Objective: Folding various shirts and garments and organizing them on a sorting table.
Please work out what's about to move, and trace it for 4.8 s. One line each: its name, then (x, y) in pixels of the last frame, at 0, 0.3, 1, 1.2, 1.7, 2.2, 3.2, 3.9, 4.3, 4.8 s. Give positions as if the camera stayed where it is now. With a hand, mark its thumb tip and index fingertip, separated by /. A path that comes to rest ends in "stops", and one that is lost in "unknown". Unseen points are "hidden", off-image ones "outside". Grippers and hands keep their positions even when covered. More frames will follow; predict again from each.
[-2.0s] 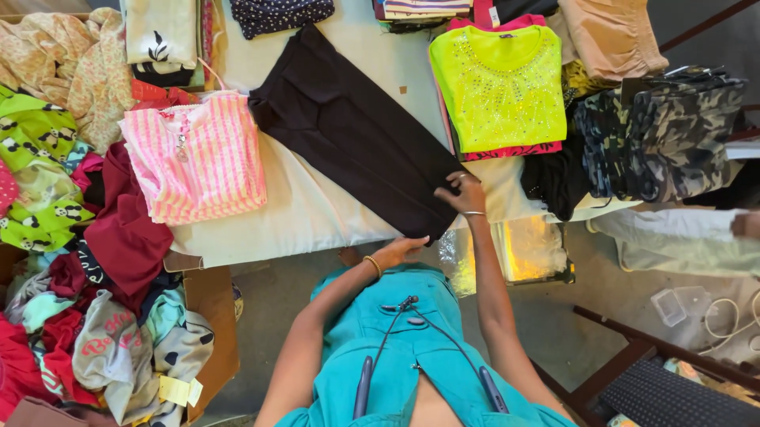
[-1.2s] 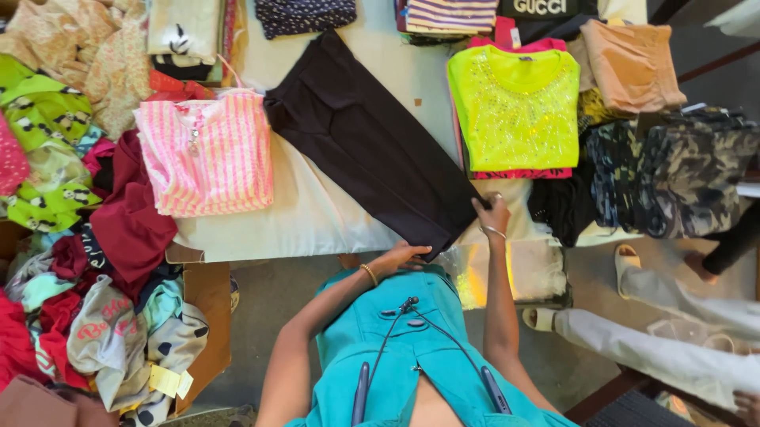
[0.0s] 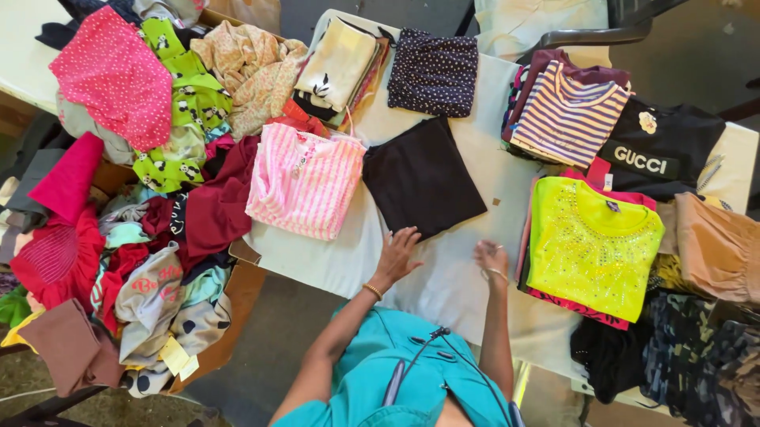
black T-shirt with red OMG print: (422, 178) (422, 174) (518, 223) (540, 200) (426, 211) (428, 215) (425, 241) (422, 246) (424, 238) (422, 235)
left hand: (419, 247)/(411, 227) (409, 237)/(410, 230) (479, 257)/(482, 248) (497, 255)/(501, 244) (396, 292)/(395, 293) (376, 222)/(355, 214) (400, 185)/(386, 181) (402, 187)/(396, 179) (389, 221)/(374, 207) (384, 252)/(380, 246)
right hand: (481, 235)/(485, 233) (460, 215)/(457, 220) (555, 203)/(554, 189) (548, 172)/(553, 163) (401, 284)/(400, 271) (424, 269)/(437, 277) (480, 216)/(496, 219) (474, 224)/(481, 221) (453, 260)/(479, 260) (442, 270)/(456, 272)

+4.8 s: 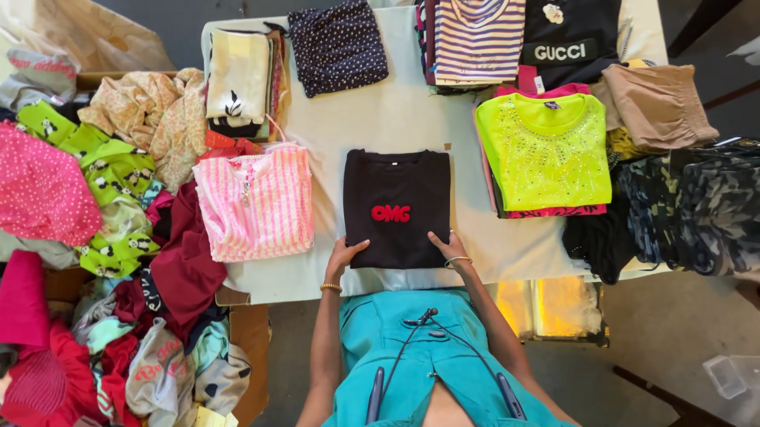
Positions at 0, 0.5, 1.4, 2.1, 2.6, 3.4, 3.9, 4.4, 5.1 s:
black T-shirt with red OMG print: (397, 209) (399, 231) (580, 118) (554, 140) (551, 151) (581, 146) (593, 142) (582, 145) (582, 145)
left hand: (369, 241)/(363, 237) (355, 247)/(359, 241) (533, 165)/(523, 135) (529, 139)/(515, 140) (513, 104)/(493, 108) (549, 183)/(530, 175) (591, 146)/(588, 114) (590, 131)/(574, 91) (518, 189)/(504, 171)
right hand: (429, 233)/(443, 228) (452, 244)/(447, 240) (639, 148)/(630, 135) (608, 121)/(598, 128) (604, 97)/(612, 101) (637, 166)/(650, 161) (617, 126)/(641, 109) (581, 108)/(600, 82) (577, 132)/(599, 106)

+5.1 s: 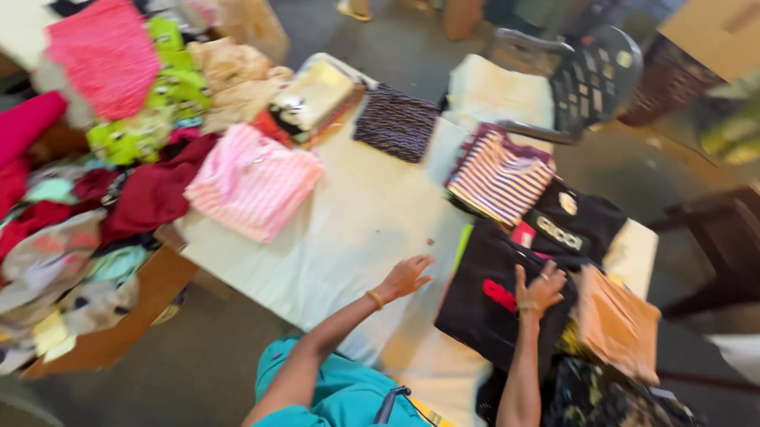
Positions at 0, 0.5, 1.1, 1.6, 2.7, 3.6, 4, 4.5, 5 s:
maroon T-shirt: (95, 186) (95, 186) (95, 186) (95, 186) (5, 106) (211, 224) (356, 186) (369, 245) (347, 234)
left hand: (430, 278)/(428, 255) (240, 245)/(242, 241) (162, 188)/(139, 168) (176, 173)/(167, 167) outside (140, 141)/(131, 121) (236, 171)/(234, 172) (281, 295)/(287, 282) (325, 275)/(324, 289)
right hand: (510, 268)/(540, 259) (368, 290)/(378, 281) (362, 255)/(363, 258) (361, 252)/(363, 254) (377, 264)/(380, 265) (308, 274)/(304, 266) (384, 290)/(397, 277) (354, 333)/(374, 327) (321, 292)/(330, 287)

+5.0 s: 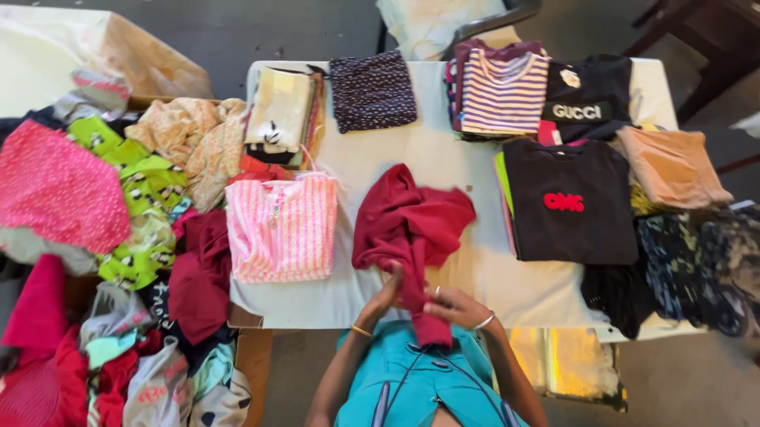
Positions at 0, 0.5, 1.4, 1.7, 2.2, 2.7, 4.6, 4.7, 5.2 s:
maroon T-shirt: (410, 231) (396, 237) (472, 227) (450, 219) (454, 243) (406, 223) (405, 293) (426, 257) (463, 158)
left hand: (416, 278)/(415, 290) (382, 278)/(373, 268) (385, 232)/(387, 221) (345, 265)/(343, 247) (341, 182)/(310, 158) (405, 297)/(379, 276) (270, 248)/(277, 234) (284, 217)/(293, 203) (293, 200)/(313, 177)
right hand: (430, 296)/(430, 286) (370, 203)/(370, 186) (556, 247)/(568, 248) (619, 312)/(622, 309) (601, 218)/(612, 213) (473, 278)/(479, 271) (552, 285)/(556, 279) (567, 225)/(567, 220) (640, 205)/(646, 194)

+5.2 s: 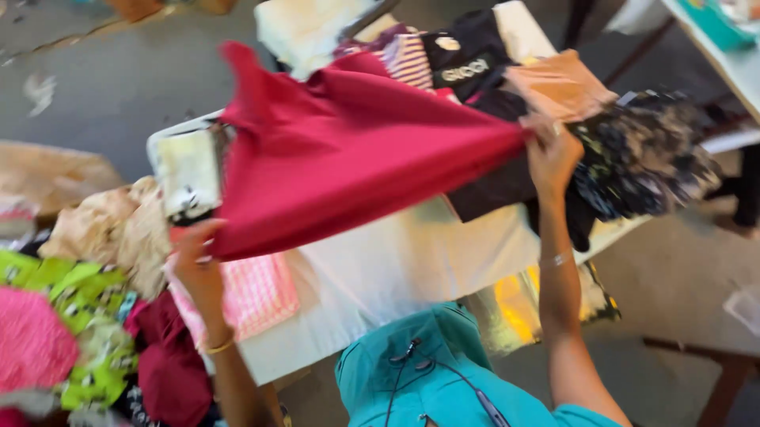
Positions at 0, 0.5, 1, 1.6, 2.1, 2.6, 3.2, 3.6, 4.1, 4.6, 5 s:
maroon T-shirt: (350, 154) (364, 206) (345, 204) (353, 255) (348, 183) (323, 187) (341, 218) (351, 237) (331, 154) (333, 216) (356, 242)
left hand: (206, 256)/(214, 226) (290, 299)/(291, 284) (392, 259)/(382, 233) (255, 299)/(257, 271) (170, 191)/(175, 181) (191, 266)/(183, 251) (260, 317)/(254, 308) (259, 344)/(255, 328) (162, 204)/(163, 187) (211, 305)/(215, 292) (273, 355)/(274, 348)
right hand: (529, 134)/(528, 123) (474, 225)/(476, 222) (415, 245)/(412, 239) (467, 291)/(471, 277) (488, 111)/(483, 102) (483, 199)/(481, 190) (465, 241)/(465, 235) (489, 241)/(489, 235) (476, 86)/(479, 78) (491, 214)/(483, 213) (479, 279)/(471, 276)

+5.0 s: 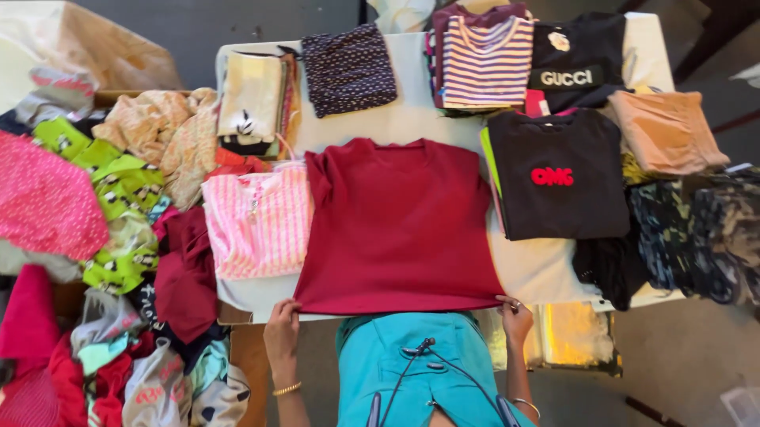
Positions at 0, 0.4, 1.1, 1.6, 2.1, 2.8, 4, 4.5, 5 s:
maroon T-shirt: (400, 225) (400, 233) (406, 267) (447, 185) (457, 104) (433, 146) (408, 196) stops
left hand: (294, 309)/(297, 303) (369, 256)/(371, 248) (403, 211)/(404, 209) (340, 103)/(351, 82) (304, 106)/(311, 88) (366, 240)/(353, 232) (351, 221)/(335, 209) (350, 239)/(321, 240) (325, 246)/(317, 251)
right hand: (508, 299)/(501, 294) (480, 280)/(494, 282) (505, 333)/(513, 322) (564, 159)/(578, 144) (570, 156)/(574, 143) (512, 239)/(509, 230) (482, 235)/(484, 235) (479, 255)/(481, 246) (482, 263)/(486, 258)

